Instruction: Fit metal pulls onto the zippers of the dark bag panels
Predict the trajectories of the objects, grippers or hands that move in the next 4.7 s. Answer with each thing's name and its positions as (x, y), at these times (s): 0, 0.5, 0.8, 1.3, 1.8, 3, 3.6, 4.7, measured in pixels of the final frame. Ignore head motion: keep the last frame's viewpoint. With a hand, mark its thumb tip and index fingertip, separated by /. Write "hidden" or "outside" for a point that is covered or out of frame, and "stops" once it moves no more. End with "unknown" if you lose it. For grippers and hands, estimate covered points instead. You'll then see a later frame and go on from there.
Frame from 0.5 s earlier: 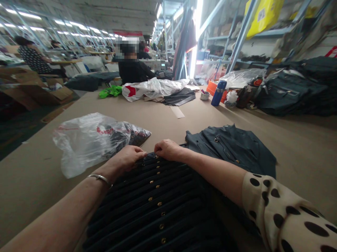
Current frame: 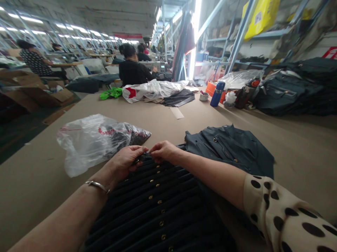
handful of dark zipper pulls: (137, 160) hidden hidden hidden (137, 172) hidden hidden hidden
metal zipper pull with dark tab: (147, 152) (154, 158) (155, 158) (153, 161) hidden hidden hidden hidden
metal zipper pull with dark tab: hidden hidden hidden hidden (144, 163) (155, 163) (152, 166) hidden
left hand: (150, 150)/(148, 152) (155, 161)/(152, 164) (154, 162)/(152, 165) (152, 162)/(149, 166) (150, 157)/(150, 159) (155, 166)/(150, 170) (151, 166)/(146, 172) (154, 173)/(151, 177)
right hand: (150, 155)/(150, 155) (162, 159)/(158, 159) (164, 161)/(159, 161) (162, 161)/(158, 161) (144, 165)/(146, 164) (162, 163)/(158, 165) (162, 164)/(159, 166) (157, 171)/(156, 173)

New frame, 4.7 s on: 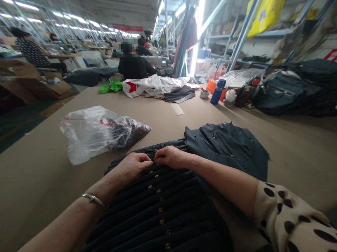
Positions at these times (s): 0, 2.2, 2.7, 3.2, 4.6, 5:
metal zipper pull with dark tab: hidden hidden (145, 161) (148, 168) hidden hidden
metal zipper pull with dark tab: hidden hidden hidden hidden (138, 172) (147, 168)
right hand: (156, 162)/(155, 164) (140, 176)/(137, 169) (152, 163)/(147, 161) (156, 166)/(151, 168) (141, 173)/(140, 173) (148, 167)/(146, 167)

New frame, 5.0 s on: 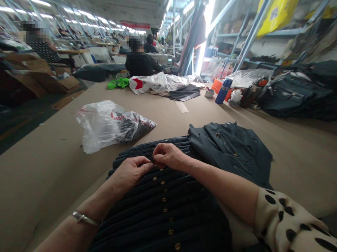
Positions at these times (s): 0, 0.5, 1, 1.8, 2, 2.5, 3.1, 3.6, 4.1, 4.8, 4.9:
handful of dark zipper pulls: hidden hidden hidden (137, 173) (139, 177) (143, 179) hidden hidden hidden (139, 191) (141, 193)
metal zipper pull with dark tab: (153, 160) (157, 166) (157, 165) hidden hidden hidden hidden hidden hidden hidden hidden
metal zipper pull with dark tab: hidden hidden hidden hidden hidden (144, 169) (153, 173) (152, 178) (149, 178) hidden hidden
left hand: (155, 165)/(153, 169) (157, 169)/(155, 174) (157, 170)/(154, 176) (148, 155)/(149, 164) (149, 155)/(149, 165) (147, 153)/(149, 166) (153, 173)/(151, 180) (149, 177)/(147, 184) (148, 179)/(145, 187) (147, 166)/(152, 166) (149, 166)/(156, 166)
right hand: (154, 160)/(152, 159) (166, 165)/(162, 167) (166, 167)/(164, 169) (151, 168)/(150, 165) (141, 183)/(139, 171) (147, 167)/(142, 167) (155, 176)/(156, 175) (162, 175)/(158, 178) (160, 177)/(158, 179) (142, 186)/(141, 181) (142, 186)/(140, 183)

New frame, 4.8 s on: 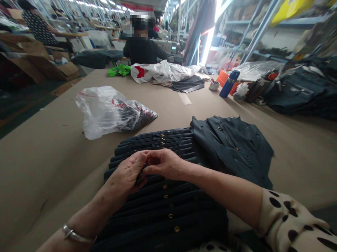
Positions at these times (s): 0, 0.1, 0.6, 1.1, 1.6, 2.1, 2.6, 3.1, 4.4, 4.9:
handful of dark zipper pulls: (141, 176) (143, 178) (145, 181) (149, 183) hidden hidden hidden hidden hidden (142, 184)
metal zipper pull with dark tab: hidden hidden (154, 161) (160, 162) (163, 168) (159, 167) hidden hidden hidden hidden
left hand: (149, 154)/(154, 154) (152, 153)/(158, 155) (156, 158)/(153, 168) (164, 161)/(160, 172) (162, 168)/(158, 175) (159, 167)/(155, 175) (160, 177)/(155, 152) (161, 173)/(157, 182) (164, 175)/(159, 185) (152, 155)/(156, 162)
right hand: (143, 172)/(142, 168) (143, 172)/(142, 169) (154, 160)/(154, 159) (166, 165)/(162, 166) (169, 166)/(166, 169) (168, 167)/(166, 169) (150, 174)/(148, 174) (163, 170)/(162, 169) (170, 174)/(170, 175) (150, 181)/(145, 180)

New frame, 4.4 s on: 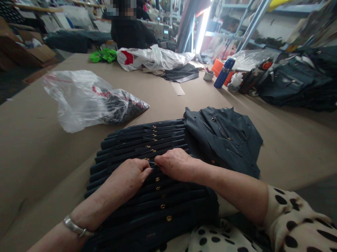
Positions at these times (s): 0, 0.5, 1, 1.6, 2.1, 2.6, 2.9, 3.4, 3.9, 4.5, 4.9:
handful of dark zipper pulls: hidden (130, 178) (131, 188) (133, 188) (134, 189) hidden hidden hidden hidden hidden hidden
metal zipper pull with dark tab: hidden hidden (144, 166) (154, 174) hidden hidden hidden hidden hidden hidden hidden
metal zipper pull with dark tab: hidden hidden hidden hidden hidden (144, 166) (156, 178) (156, 181) (155, 181) hidden hidden
left hand: (154, 168)/(150, 177) (139, 148)/(145, 155) (148, 160)/(144, 175) (155, 177)/(149, 189) (147, 159)/(149, 165) (146, 158)/(148, 170) (160, 179)/(156, 182) (155, 185)/(150, 195) (154, 185)/(149, 195) (146, 167)/(149, 165) (139, 157)/(149, 158)
right hand: (161, 166)/(161, 168) (138, 174)/(133, 173) (147, 172)/(148, 167) (162, 175)/(160, 177) (148, 179)/(143, 178) (145, 176)/(144, 179) (160, 182)/(161, 189) (163, 184)/(161, 187) (164, 185)/(164, 187) (147, 184)/(144, 184) (134, 191)/(135, 192)

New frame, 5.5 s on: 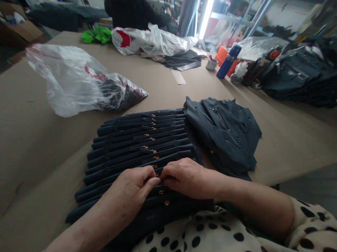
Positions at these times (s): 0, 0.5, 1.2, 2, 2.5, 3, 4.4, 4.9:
metal zipper pull with dark tab: hidden hidden hidden (146, 174) (158, 183) (159, 183) hidden hidden
left hand: (161, 178)/(154, 189) (159, 176)/(153, 185) (155, 173)/(149, 175) (142, 161)/(151, 163) (158, 192)/(153, 203) (158, 190)/(152, 201) unknown
right hand: (166, 182)/(163, 184) (170, 177)/(166, 181) (161, 179)/(161, 178) (147, 184)/(149, 183) (168, 192)/(166, 195) (169, 189)/(168, 193) unknown

